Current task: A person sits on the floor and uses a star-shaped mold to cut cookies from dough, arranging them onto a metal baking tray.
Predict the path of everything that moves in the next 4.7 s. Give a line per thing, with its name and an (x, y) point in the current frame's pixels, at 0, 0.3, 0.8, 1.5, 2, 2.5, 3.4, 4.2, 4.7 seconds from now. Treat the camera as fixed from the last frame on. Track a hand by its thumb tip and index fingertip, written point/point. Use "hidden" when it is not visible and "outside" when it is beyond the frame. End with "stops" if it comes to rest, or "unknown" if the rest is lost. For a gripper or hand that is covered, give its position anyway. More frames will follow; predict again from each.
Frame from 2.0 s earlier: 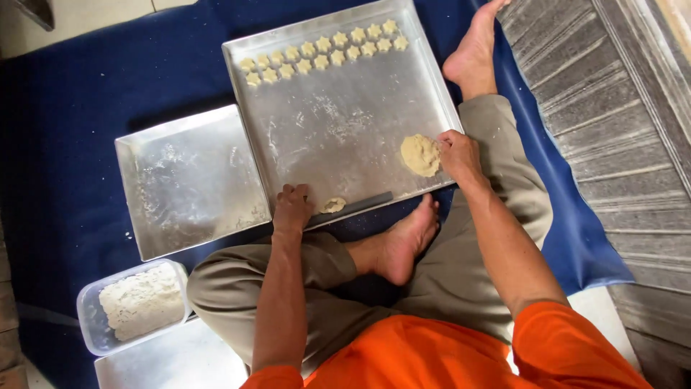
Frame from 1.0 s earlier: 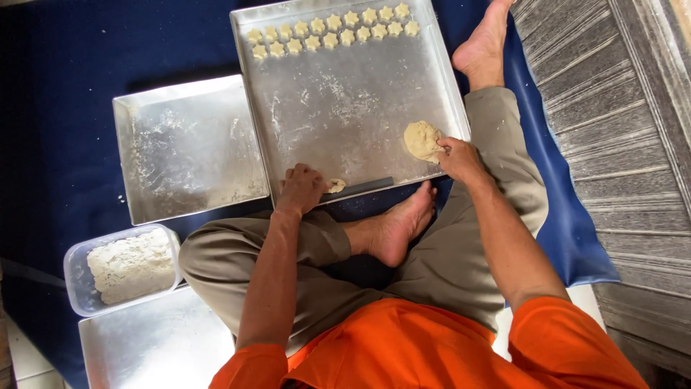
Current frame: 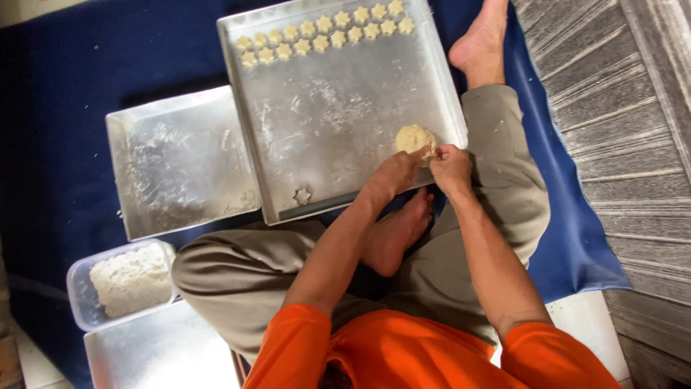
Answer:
small piece of dough: hidden hidden hidden hidden (361, 196) (329, 199) (311, 198) (315, 196) (323, 194)
large lump of dough: (415, 143) (415, 143) (416, 141) (412, 149) (428, 158) stops
left hand: (412, 164)/(426, 142) (418, 162)/(428, 162) (417, 158)/(434, 147) (417, 169)/(429, 154) (340, 195)/(352, 191) (323, 204)/(322, 192) (299, 199)/(308, 192) (301, 202)/(306, 200) (312, 205)/(314, 194)
right hand: (434, 159)/(435, 150) (429, 164)/(432, 160) (451, 158)/(449, 155) (447, 187)/(444, 177) (368, 199)/(366, 187) (329, 212)/(328, 188) (295, 222)/(299, 196) (311, 212)/(306, 186) (318, 209)/(320, 186)

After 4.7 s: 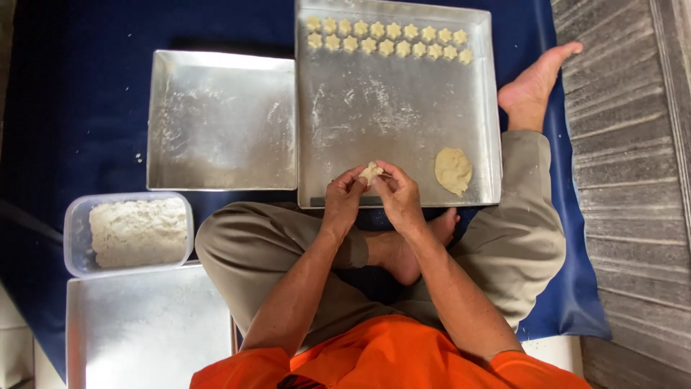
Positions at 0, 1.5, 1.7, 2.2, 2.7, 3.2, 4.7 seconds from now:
right hand: (372, 181)/(377, 161) (369, 182)/(376, 164) (372, 183)/(374, 169) (382, 173)/(380, 164) (385, 173)/(380, 167) (383, 171)/(379, 166) (376, 181)/(384, 163)

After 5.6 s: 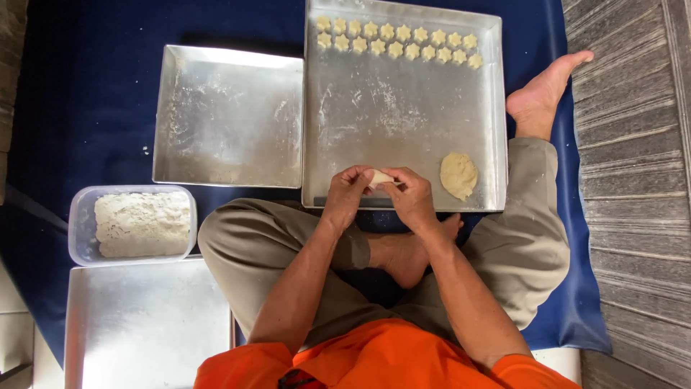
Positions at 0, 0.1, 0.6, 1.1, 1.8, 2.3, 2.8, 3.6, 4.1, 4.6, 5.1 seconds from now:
small piece of dough: (379, 177) (379, 173) (377, 178) (375, 173) (370, 176) (373, 172) (371, 173) (366, 179) (363, 185) (351, 183) (350, 192)
left hand: (372, 170)/(375, 172) (368, 166)/(373, 166) (377, 174)/(376, 172) (365, 166)/(370, 168) (361, 165)/(365, 168) (362, 163)/(371, 166) (361, 164)/(368, 166) (359, 173)/(366, 173) (356, 177)/(362, 174) (337, 182)/(343, 180) (350, 192)/(346, 189)
right hand: (380, 180)/(382, 170) (382, 176)/(391, 168) (379, 179)/(379, 176) (370, 181)/(378, 164) (383, 175)/(377, 166) (382, 171)/(381, 168) (379, 174)/(380, 166) (378, 184)/(376, 169) (369, 183)/(369, 175) (352, 186)/(358, 170) (379, 191)/(372, 180)

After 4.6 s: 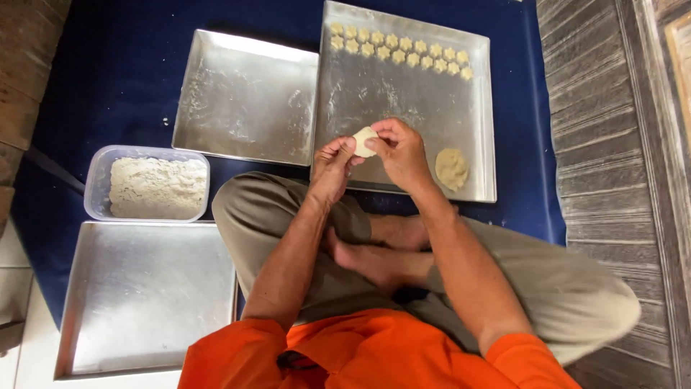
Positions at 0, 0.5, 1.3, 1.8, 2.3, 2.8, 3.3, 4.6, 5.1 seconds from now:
small piece of dough: (365, 142) (360, 161) (354, 147) (353, 152) (349, 158) (350, 150) (365, 150) (391, 151) (399, 151)
large lump of dough: (451, 169) (451, 169) (450, 164) (451, 168) (450, 170) (449, 160) (454, 155) stops
left hand: (352, 141)/(357, 141) (360, 160)/(356, 158) (352, 146)/(350, 137) (343, 141)/(350, 137) (352, 153)/(349, 143) (348, 146)/(349, 137) (362, 144)/(358, 138) (388, 153)/(384, 145) (388, 149)/(389, 149)
right hand: (367, 142)/(373, 128) (387, 161)/(381, 151) (455, 176)/(462, 174) (458, 181)/(463, 178) (470, 193)/(458, 180) (464, 172)/(459, 169) (414, 155)/(411, 149) (393, 159)/(397, 143) (397, 156)/(400, 142)

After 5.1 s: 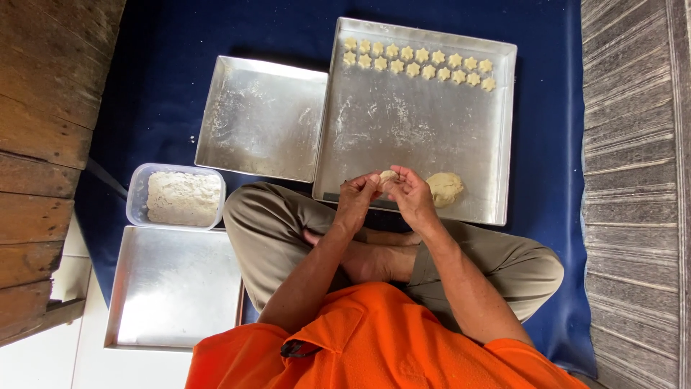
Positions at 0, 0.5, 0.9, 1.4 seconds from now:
small piece of dough: (388, 178) (378, 184) (364, 184) (352, 186)
left hand: (376, 177)/(380, 175) (381, 185)/(378, 177) (366, 182)/(363, 175) (356, 181)/(352, 173)
right hand: (384, 184)/(391, 168) (391, 179)/(386, 177) (408, 182)/(407, 167) (430, 190)/(453, 180)

